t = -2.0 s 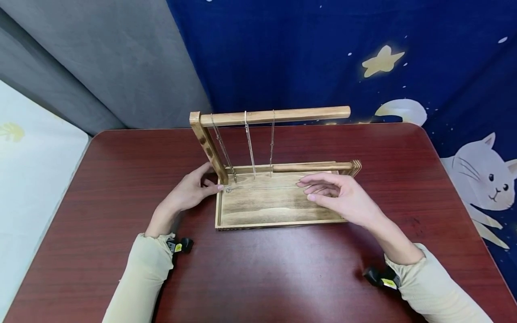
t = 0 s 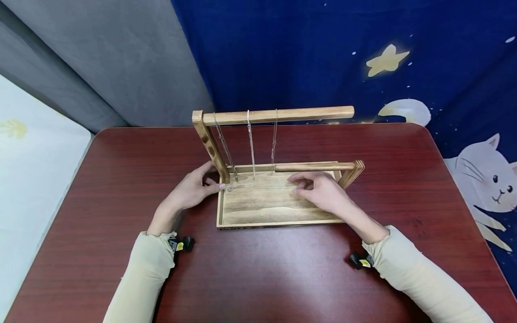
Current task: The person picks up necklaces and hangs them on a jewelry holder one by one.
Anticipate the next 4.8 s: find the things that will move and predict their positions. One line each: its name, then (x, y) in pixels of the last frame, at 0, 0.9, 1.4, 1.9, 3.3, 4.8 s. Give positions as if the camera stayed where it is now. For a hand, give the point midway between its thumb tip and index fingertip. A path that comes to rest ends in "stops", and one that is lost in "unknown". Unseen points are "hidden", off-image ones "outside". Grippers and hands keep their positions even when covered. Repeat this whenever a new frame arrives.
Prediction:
thin silver necklace with small pendant: (269, 188) (269, 187) (269, 187) (269, 188) (269, 191) (278, 196)

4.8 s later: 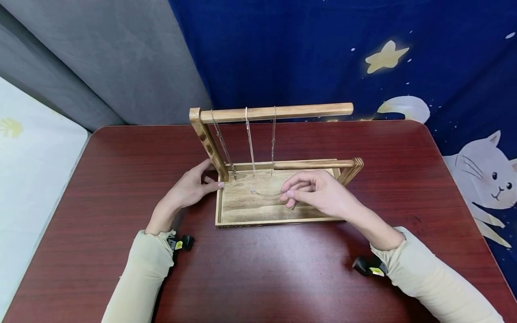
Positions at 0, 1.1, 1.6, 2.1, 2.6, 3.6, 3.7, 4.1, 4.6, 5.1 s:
thin silver necklace with small pendant: (276, 195) (303, 187) (313, 187) (339, 186) (355, 185) (377, 169) (378, 167) (382, 157) (379, 140) (360, 128)
right hand: (281, 193) (303, 182) (315, 182) (341, 179) (361, 175) (391, 155) (392, 153) (394, 140) (390, 121) (371, 109)

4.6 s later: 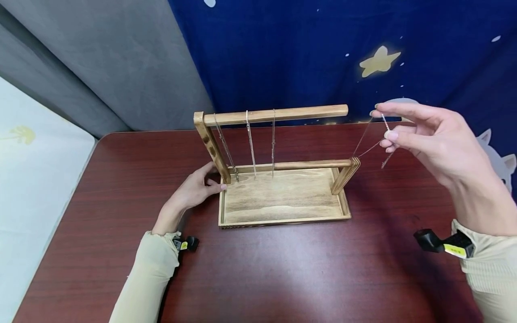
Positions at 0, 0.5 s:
thin silver necklace with small pendant: (372, 139) (354, 128)
right hand: (382, 121) (364, 109)

